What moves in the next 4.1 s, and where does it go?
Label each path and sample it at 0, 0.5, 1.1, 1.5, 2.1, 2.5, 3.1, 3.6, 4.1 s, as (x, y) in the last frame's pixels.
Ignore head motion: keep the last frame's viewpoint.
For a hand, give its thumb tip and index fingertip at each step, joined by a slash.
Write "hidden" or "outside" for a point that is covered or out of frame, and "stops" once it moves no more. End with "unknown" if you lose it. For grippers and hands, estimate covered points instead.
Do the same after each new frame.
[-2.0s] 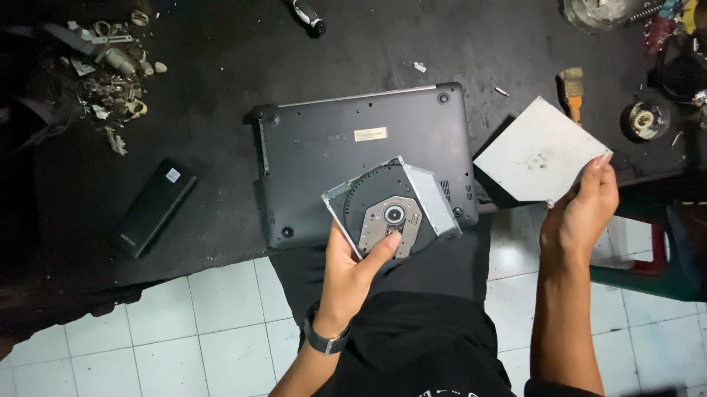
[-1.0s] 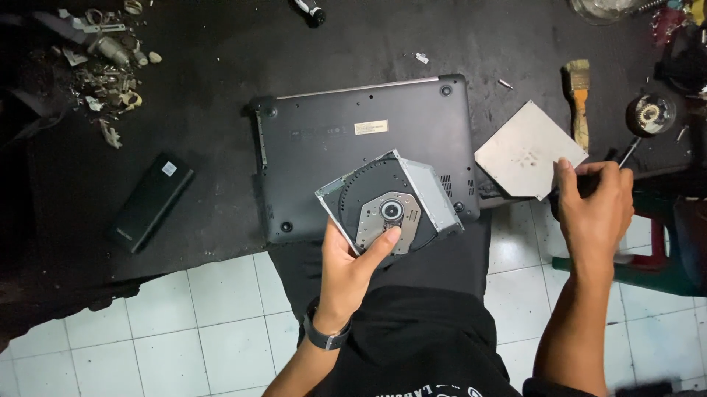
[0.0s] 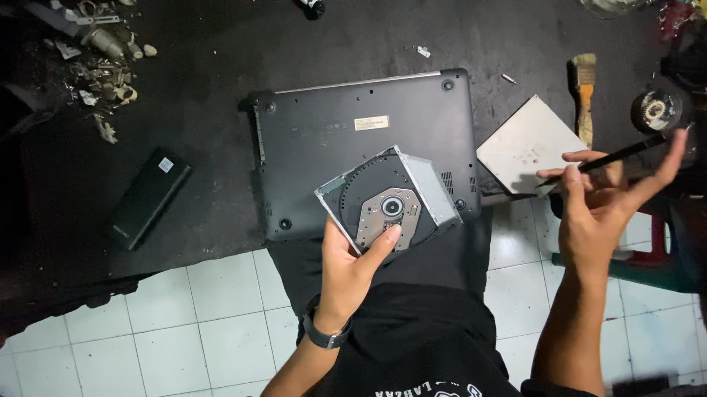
open laptop optical drive: (388, 202) (367, 159) stops
black precision screwdriver: (613, 157) (494, 150) (437, 125) (436, 125) (424, 138) stops
left hand: (395, 234)/(364, 190) (373, 181)/(341, 139) (377, 173)/(354, 138) (377, 173)/(352, 138) (383, 177)/(354, 139) (382, 178)/(348, 139) (381, 178)/(349, 138) (384, 176)/(345, 140) (380, 180)/(343, 142)
right hand: (576, 163)/(681, 139) (462, 154)/(550, 138) (417, 134)/(472, 103) (416, 134)/(469, 103) (401, 141)/(457, 112) (408, 143)/(458, 113) (405, 144)/(461, 110) (402, 141)/(471, 104) (407, 146)/(467, 112)

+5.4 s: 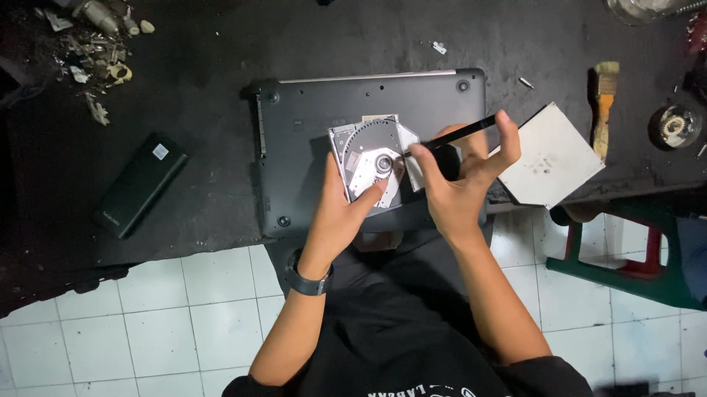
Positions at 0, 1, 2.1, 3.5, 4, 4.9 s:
open laptop optical drive: (378, 162) (378, 161) (326, 171) (329, 173) (329, 172) (339, 170)
black precision screwdriver: (451, 137) (465, 133) (464, 128) (450, 141) (462, 132) (501, 152)
left hand: (390, 184)/(352, 140) (388, 183)/(352, 142) (333, 190)/(295, 146) (337, 194)/(294, 148) (339, 191)/(290, 148) (346, 196)/(305, 144)
right hand: (418, 144)/(505, 111) (442, 138)/(534, 113) (458, 134)/(478, 123) (467, 154)/(441, 119) (473, 165)/(419, 129) (488, 153)/(483, 147)

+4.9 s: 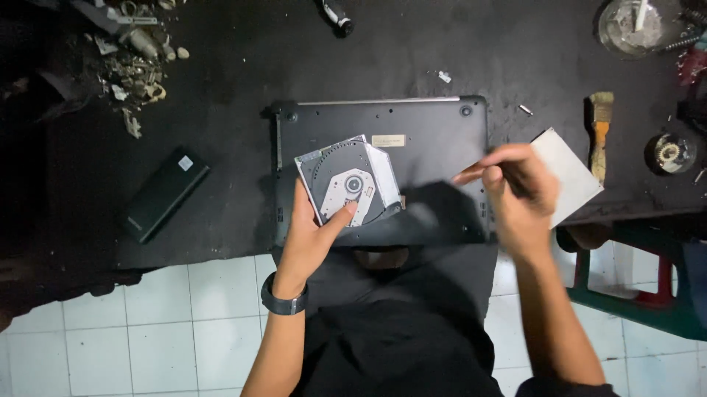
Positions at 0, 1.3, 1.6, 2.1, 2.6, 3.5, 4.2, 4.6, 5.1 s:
open laptop optical drive: (349, 182) (349, 170) (346, 168) stops
black precision screwdriver: (499, 168) (409, 202) (401, 203) (394, 213) (398, 205) (394, 196) (398, 194) stops
right hand: (487, 168)/(483, 163) (379, 201)/(387, 190) (370, 195)/(382, 187) (365, 197)/(373, 193) (375, 187)/(380, 189) (389, 192)/(441, 177) (385, 194)/(438, 191) (385, 192)/(443, 185) (387, 192)/(443, 181)

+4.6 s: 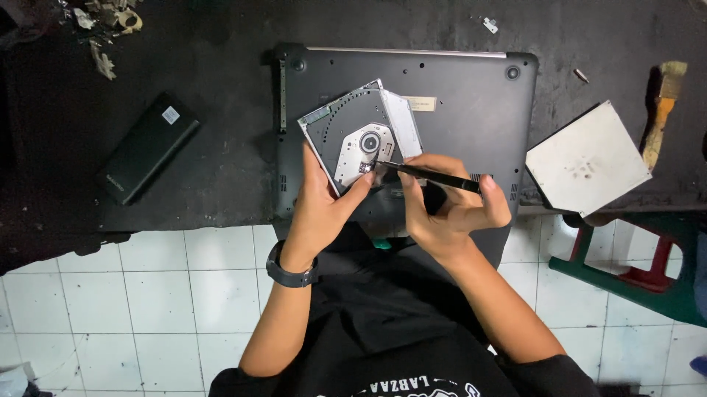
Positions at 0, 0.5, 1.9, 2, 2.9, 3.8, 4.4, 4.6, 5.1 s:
right hand: (409, 171)/(489, 174) (411, 171)/(490, 170) (407, 174)/(482, 176) (405, 174)/(486, 175) (405, 173)/(487, 176) (406, 172)/(483, 173) (405, 168)/(489, 162) (409, 170)/(497, 162) (409, 169)/(497, 158)

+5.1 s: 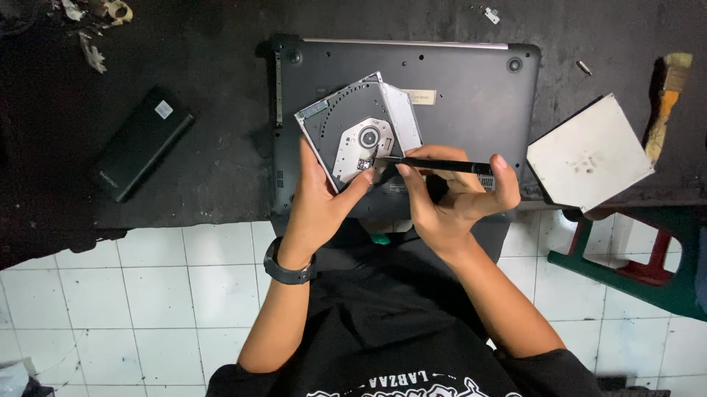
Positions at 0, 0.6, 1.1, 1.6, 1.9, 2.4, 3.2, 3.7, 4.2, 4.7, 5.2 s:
open laptop optical drive: (360, 131) (360, 131) (360, 135) (383, 134) stops
black precision screwdriver: (435, 164) (426, 177) (431, 176) (453, 181) (450, 172) (449, 170) (453, 168) (452, 171) stops
left hand: (373, 170)/(328, 110) (375, 172)/(331, 112) (375, 177)/(331, 118) (405, 175)/(351, 120) (402, 170)/(343, 115) (403, 168)/(345, 116) (407, 172)/(347, 121) stops
right hand: (408, 164)/(499, 153) (403, 173)/(485, 191) (408, 170)/(490, 181) (441, 174)/(516, 198) (432, 169)/(507, 178) (433, 164)/(509, 178) (428, 160)/(521, 173) (431, 162)/(517, 182) (435, 160)/(512, 184) (434, 164)/(517, 186) (430, 165)/(515, 190)

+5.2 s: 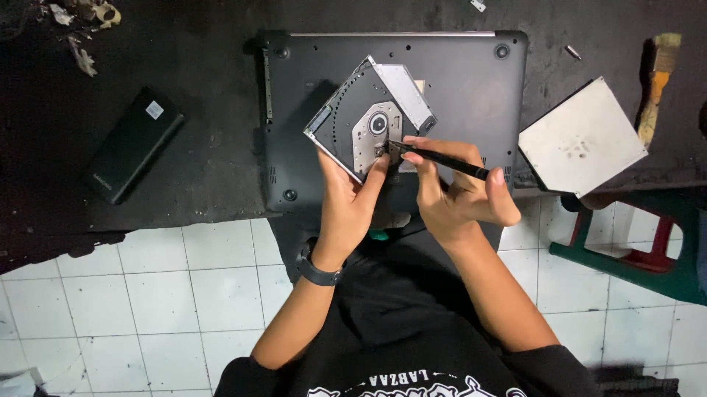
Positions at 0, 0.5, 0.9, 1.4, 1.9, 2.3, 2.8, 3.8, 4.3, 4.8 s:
right hand: (418, 152)/(500, 170) (425, 146)/(500, 163) (414, 150)/(499, 162) (417, 153)/(502, 168) (414, 152)/(503, 171) (415, 151)/(507, 165) (407, 155)/(503, 155) (414, 153)/(502, 169) (414, 151)/(502, 164) (412, 152)/(504, 161)

